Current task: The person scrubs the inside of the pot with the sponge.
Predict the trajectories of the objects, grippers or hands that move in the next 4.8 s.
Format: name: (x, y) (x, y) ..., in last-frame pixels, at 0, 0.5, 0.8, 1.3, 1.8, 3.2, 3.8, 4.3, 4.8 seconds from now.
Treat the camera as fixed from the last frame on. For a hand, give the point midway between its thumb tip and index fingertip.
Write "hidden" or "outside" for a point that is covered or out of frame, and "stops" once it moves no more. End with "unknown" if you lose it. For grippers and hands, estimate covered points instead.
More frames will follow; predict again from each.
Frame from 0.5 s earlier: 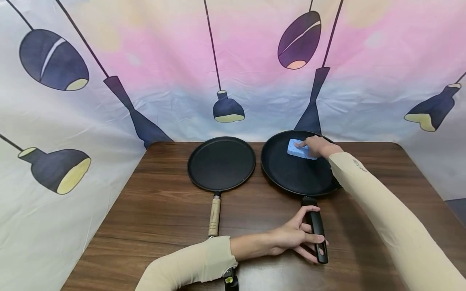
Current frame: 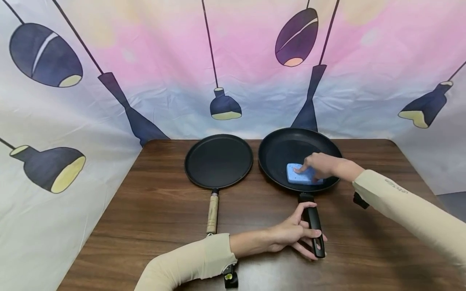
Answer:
light blue sponge: (304, 174) (297, 165) (294, 148) (295, 163) (292, 167) (279, 155) (297, 178) (325, 170) hidden
right hand: (297, 176) (290, 167) (288, 150) (288, 163) (286, 165) (273, 154) (289, 177) (319, 169) unknown

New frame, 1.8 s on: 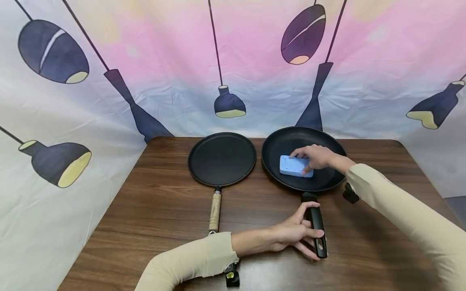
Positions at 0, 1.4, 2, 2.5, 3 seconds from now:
light blue sponge: (296, 167) (283, 154) (301, 177) (330, 170) hidden
right hand: (290, 164) (276, 153) (293, 177) (324, 169) unknown

